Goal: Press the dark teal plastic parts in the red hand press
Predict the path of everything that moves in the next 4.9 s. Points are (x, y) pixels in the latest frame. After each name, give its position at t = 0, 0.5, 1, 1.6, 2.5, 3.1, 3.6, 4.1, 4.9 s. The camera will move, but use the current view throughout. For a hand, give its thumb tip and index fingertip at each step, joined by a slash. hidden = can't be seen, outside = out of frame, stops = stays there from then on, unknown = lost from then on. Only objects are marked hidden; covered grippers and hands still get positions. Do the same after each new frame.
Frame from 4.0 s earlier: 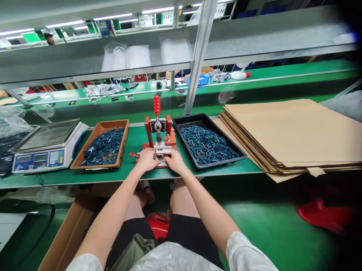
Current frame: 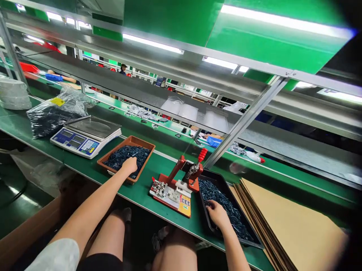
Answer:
small red-tipped toggle handle: (153, 179) (153, 179) (153, 179) (153, 179) (153, 179) hidden hidden hidden (159, 187)
dark teal plastic part: hidden (132, 154) (167, 182) (171, 189) (171, 192) hidden hidden hidden hidden
thin dark teal plastic piece: hidden (212, 197) (204, 201) (184, 208) (177, 195) hidden hidden hidden hidden
left hand: (135, 165)/(135, 163) (132, 158)/(131, 159) (168, 183)/(167, 182) (173, 189)/(173, 189) (172, 196)/(173, 192) (169, 173)/(167, 167) (192, 160)/(186, 148) unknown
right hand: (208, 205)/(204, 202) (213, 199)/(208, 195) (204, 203)/(202, 203) (186, 207)/(183, 205) (178, 193)/(175, 187) (180, 195)/(177, 191) (181, 195)/(178, 189) (181, 197)/(178, 190) (175, 196)/(172, 191)

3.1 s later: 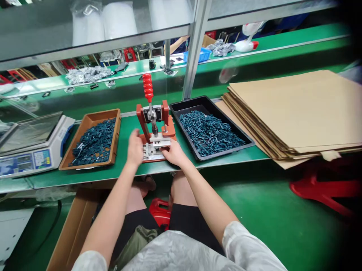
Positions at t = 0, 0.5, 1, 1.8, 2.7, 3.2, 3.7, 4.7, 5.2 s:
small red-tipped toggle handle: hidden hidden hidden (140, 152) (125, 152) stops
dark teal plastic part: hidden hidden hidden hidden hidden hidden hidden (95, 153) (130, 153)
thin dark teal plastic piece: hidden hidden hidden hidden hidden hidden hidden (188, 140) (170, 153)
left hand: (134, 137)/(135, 130) (141, 109)/(131, 96) unknown
right hand: (161, 148)/(157, 146) (162, 147)/(158, 143) (164, 149)/(159, 144) (159, 150)/(156, 147) (146, 196)/(140, 192) unknown

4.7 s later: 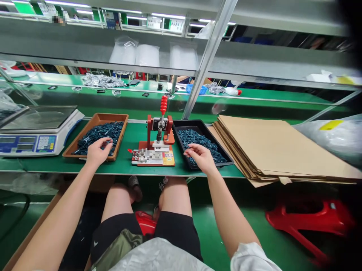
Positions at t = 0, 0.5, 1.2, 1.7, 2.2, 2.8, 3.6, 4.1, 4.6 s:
dark teal plastic part: (105, 145) (137, 151) (152, 150) (156, 152) (155, 153) (153, 154) hidden hidden hidden
thin dark teal plastic piece: (187, 149) (170, 158) (174, 157) (172, 157) (160, 154) (160, 155) hidden hidden hidden
left hand: (112, 143)/(112, 141) (142, 151)/(140, 148) (153, 151)/(153, 153) (157, 152)/(157, 151) unknown
right hand: (188, 151)/(186, 148) (171, 158)/(169, 158) (175, 157)/(170, 156) (173, 157)/(171, 156) (162, 154)/(159, 152) (160, 155)/(157, 153) (163, 154)/(159, 150) stops

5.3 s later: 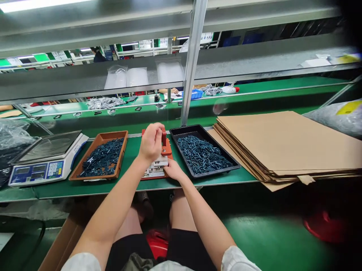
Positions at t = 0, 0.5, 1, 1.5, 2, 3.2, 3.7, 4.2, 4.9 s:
red ribbed press lever: (154, 134) (152, 121) stops
left hand: (159, 130)/(163, 128) (144, 148)/(139, 139) (132, 162)/(133, 160) (117, 213)/(123, 211) (99, 173)/(101, 167) unknown
right hand: (164, 167)/(159, 165) (161, 167)/(157, 161) (161, 165)/(158, 160) (148, 204)/(142, 199) (191, 161)/(190, 163) (191, 150)/(190, 156) (169, 165)/(167, 170) (166, 169)/(167, 173) (169, 168)/(166, 169)

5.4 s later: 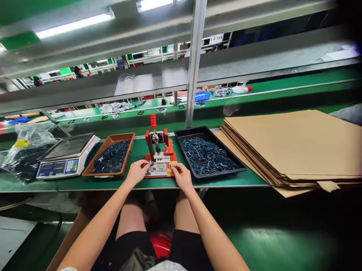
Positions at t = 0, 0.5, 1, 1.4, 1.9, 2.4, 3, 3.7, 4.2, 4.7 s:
small red-tipped toggle handle: (135, 165) (135, 165) (135, 165) (135, 165) (135, 165) hidden hidden hidden (145, 166) (134, 165)
dark teal plastic part: (148, 164) (157, 163) (157, 166) (157, 167) (158, 168) hidden hidden hidden hidden hidden
thin dark teal plastic piece: (172, 167) (172, 165) (166, 166) (164, 167) (166, 167) hidden hidden hidden hidden hidden
left hand: (148, 164)/(149, 165) (158, 165)/(159, 164) (159, 172)/(160, 166) (159, 171)/(160, 168) (157, 171)/(159, 167) (155, 159)/(152, 153) (161, 129)/(159, 120) (152, 150)/(148, 141) (151, 164)/(151, 161) (140, 172)/(135, 167)
right hand: (172, 167)/(171, 167) (174, 167)/(171, 166) (165, 165)/(162, 162) (163, 167)/(159, 163) (164, 166)/(161, 163) (166, 165)/(162, 163) (166, 166)/(162, 162) (167, 166)/(162, 161) (165, 166)/(164, 161) (168, 166)/(168, 165)

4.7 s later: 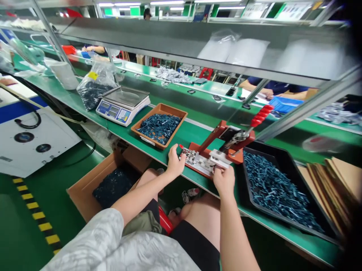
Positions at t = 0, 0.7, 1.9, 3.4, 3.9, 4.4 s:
thin dark teal plastic piece: hidden hidden (279, 177) (230, 175) (223, 175) (217, 165)
left hand: (184, 155)/(179, 147) (129, 170)/(128, 169) unknown
right hand: (216, 166)/(214, 165) (228, 188)/(220, 184) (274, 178)/(272, 174) (227, 179)/(225, 174) (225, 177)/(222, 174) (217, 165)/(214, 163)

